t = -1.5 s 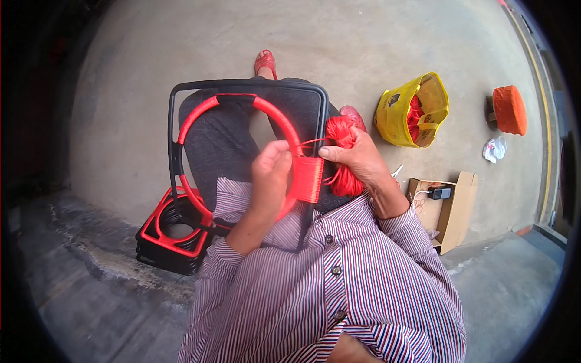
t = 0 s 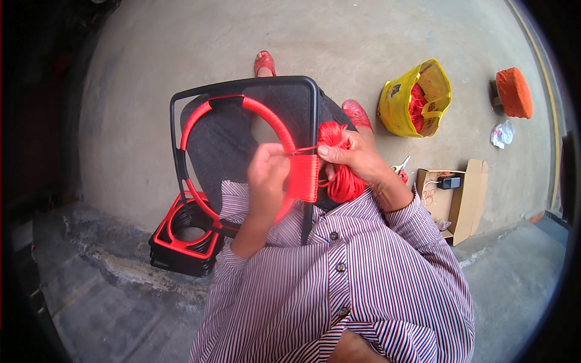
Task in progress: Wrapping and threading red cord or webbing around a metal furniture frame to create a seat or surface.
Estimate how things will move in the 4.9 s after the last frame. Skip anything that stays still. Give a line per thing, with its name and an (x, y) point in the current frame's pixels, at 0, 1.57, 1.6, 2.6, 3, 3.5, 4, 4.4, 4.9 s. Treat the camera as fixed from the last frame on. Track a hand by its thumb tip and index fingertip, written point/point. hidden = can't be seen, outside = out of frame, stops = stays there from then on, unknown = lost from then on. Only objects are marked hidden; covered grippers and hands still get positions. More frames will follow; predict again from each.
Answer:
bundle of red cord: (340, 163) (339, 176) (337, 173) (384, 161) (400, 140) (364, 154) (384, 158) (383, 158) (374, 162)
left hand: (286, 158)/(286, 149) (275, 146)/(299, 137) (275, 146)/(293, 136) (268, 141)/(285, 129) (267, 144)/(296, 136) (280, 163)/(296, 142) (284, 156)/(299, 145) (288, 155)/(299, 146) (290, 157)/(300, 145)
right hand: (318, 153)/(320, 155) (322, 169)/(314, 134) (323, 161)/(316, 126) (393, 152)/(388, 142) (396, 127)/(386, 115) (351, 149)/(344, 139) (376, 148)/(377, 147) (375, 150)/(376, 151) (362, 151)/(362, 145)

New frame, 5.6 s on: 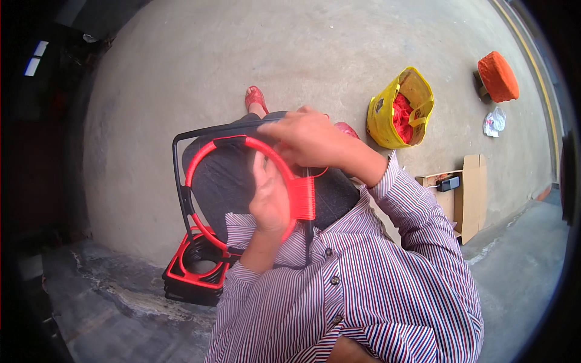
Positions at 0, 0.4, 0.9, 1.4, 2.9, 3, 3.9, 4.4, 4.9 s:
black square metal frame with red-wrapped ring: (245, 195) (243, 193) (244, 193) (225, 194) (230, 197) (233, 195) (237, 187) (229, 197) (222, 202)
bundle of red cord: (304, 150) (285, 144) (292, 147) (410, 191) (327, 198) (310, 176) (297, 143) (341, 168) (414, 160)
left hand: (270, 181)/(267, 144) (272, 171)/(288, 149) (288, 169)/(298, 157) (279, 172)/(281, 173) (279, 173)/(285, 179) (286, 178)/(291, 183) (300, 177)/(303, 183) (278, 176)/(280, 183) (266, 171)/(266, 178)
right hand: (289, 151)/(280, 134) (322, 160)/(319, 137) (319, 166)/(321, 147) (447, 197)/(430, 169) (317, 204)/(299, 176) (308, 185)/(295, 148) (311, 154)/(312, 135) (347, 179)/(336, 163) (422, 150)/(409, 142)

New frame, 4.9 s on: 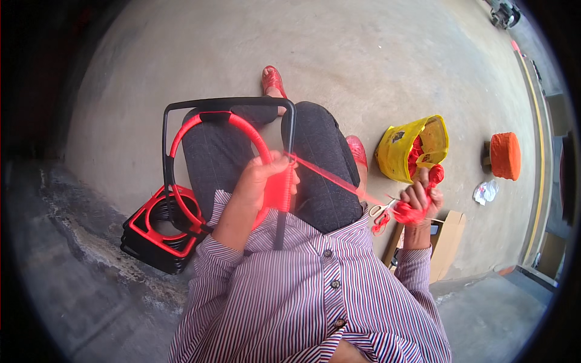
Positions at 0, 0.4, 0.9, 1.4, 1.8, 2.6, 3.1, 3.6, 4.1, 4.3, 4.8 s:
black square metal frame with red-wrapped ring: (227, 172) (230, 173) (234, 172) (234, 170) (234, 171) (234, 169) (235, 168) (234, 170) (236, 169) stops
bundle of red cord: (420, 198) (392, 196) (321, 155) (298, 122) (293, 128) (286, 132) (301, 146) (350, 143) (350, 148) (332, 148) (304, 181)
left hand: (284, 157)/(281, 164) (286, 162)/(291, 158) (278, 162)/(265, 126) (272, 151)/(294, 143) (268, 145)/(290, 136) (260, 142)/(294, 145) (256, 143)/(289, 141) (287, 189)/(306, 168) (300, 191)/(306, 185) (300, 185)/(302, 179) (286, 155)/(286, 150)
right hand: (430, 192)/(422, 181) (392, 177)/(390, 176) (304, 141)/(309, 132) (328, 152)/(333, 139) (332, 170)/(333, 153) (341, 150)/(341, 153) (324, 169)/(323, 153) (362, 137)/(360, 128) (357, 142)/(355, 122) (335, 147)/(337, 125) (305, 197)/(298, 173)

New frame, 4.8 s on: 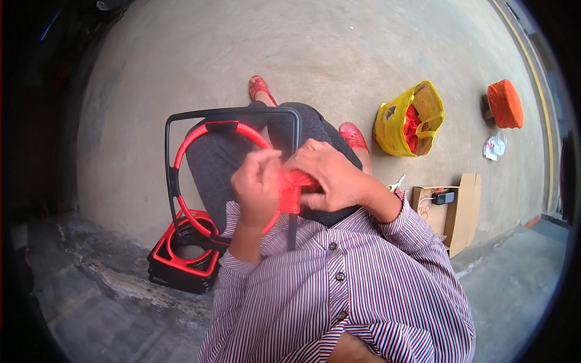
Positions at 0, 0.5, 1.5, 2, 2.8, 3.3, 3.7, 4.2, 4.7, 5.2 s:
black square metal frame with red-wrapped ring: (231, 180) (234, 176) (233, 179) (233, 180) (231, 183) (232, 179) (212, 176) (212, 184) (227, 183) (229, 180)
bundle of red cord: (300, 180) (299, 169) (403, 154) (341, 197) (341, 194) (285, 134) (349, 160) (383, 142) (342, 201) (373, 207)
left hand: (275, 159)/(274, 154) (272, 164)/(271, 148) (296, 169)/(296, 170) (291, 158)/(293, 162) (283, 164)/(280, 169) (293, 168)/(295, 170) (264, 154)/(260, 158) (264, 163)/(261, 167) (277, 164)/(283, 164) (279, 164)/(287, 163)
right hand: (304, 195)/(291, 173) (304, 187)/(294, 161) (423, 128)/(398, 133) (331, 198)/(326, 189) (346, 195)/(329, 170) (281, 148)/(274, 125) (358, 152)/(353, 145) (374, 128)/(368, 123) (324, 202)/(333, 196) (358, 200)/(365, 197)

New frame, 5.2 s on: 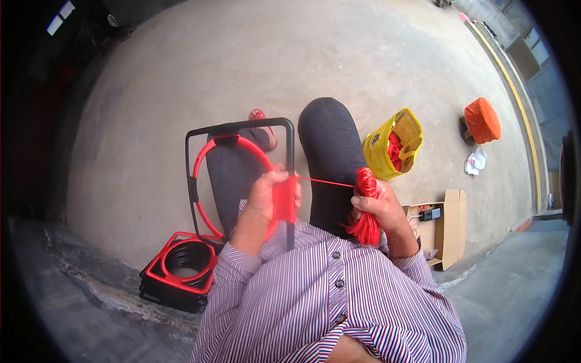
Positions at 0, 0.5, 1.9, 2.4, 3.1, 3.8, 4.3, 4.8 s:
black square metal frame with red-wrapped ring: (239, 188) (240, 188) (242, 178) (249, 176) (269, 103) (308, 153) (291, 160) (302, 154)
bundle of red cord: (365, 206) (370, 209) (371, 191) (363, 191) (367, 185) (357, 169) (347, 169) (358, 174)
left hand: (283, 175)/(290, 175) (289, 175)/(288, 175) (290, 170)/(290, 176) (298, 173)/(300, 180) (331, 135)/(328, 143) (304, 139)/(312, 153) (287, 155)/(296, 153) (306, 159)/(310, 156)
right hand: (352, 201)/(358, 198) (357, 204)/(361, 200) (359, 183)/(364, 182) (352, 182)/(350, 173) (365, 172)/(358, 170) (366, 146)/(350, 151) (362, 149)/(337, 152) (363, 152)/(345, 160)

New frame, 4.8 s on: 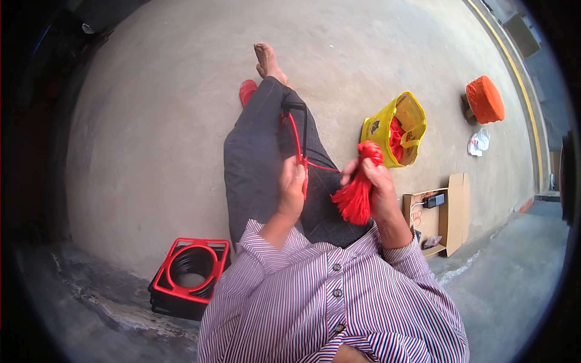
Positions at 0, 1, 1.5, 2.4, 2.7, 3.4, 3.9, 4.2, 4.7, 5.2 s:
black square metal frame with red-wrapped ring: (296, 156) (300, 156) (303, 156) (301, 154) (303, 153) (300, 163) (311, 151) (314, 160) (308, 161) (314, 159)
bundle of red cord: (360, 183) (322, 181) (288, 130) (405, 229) (338, 180) (336, 237) (345, 189) (355, 194) (346, 193) (351, 192)
left hand: (301, 163)/(305, 157) (327, 195)/(324, 170) (277, 126)/(281, 116) (308, 152)/(309, 143) (309, 152)/(310, 142) (298, 149)/(307, 145) (336, 179)/(336, 154) (346, 189)/(343, 165) (340, 189)/(337, 163) (345, 188)/(344, 162)
right hand: (366, 159)/(345, 167) (334, 193)/(321, 164) (306, 144)/(309, 116) (417, 237)/(392, 208) (333, 163)/(323, 155) (316, 253)/(326, 241) (329, 171)/(331, 154) (340, 180)/(338, 163) (334, 179)/(330, 164) (339, 178)/(336, 162)

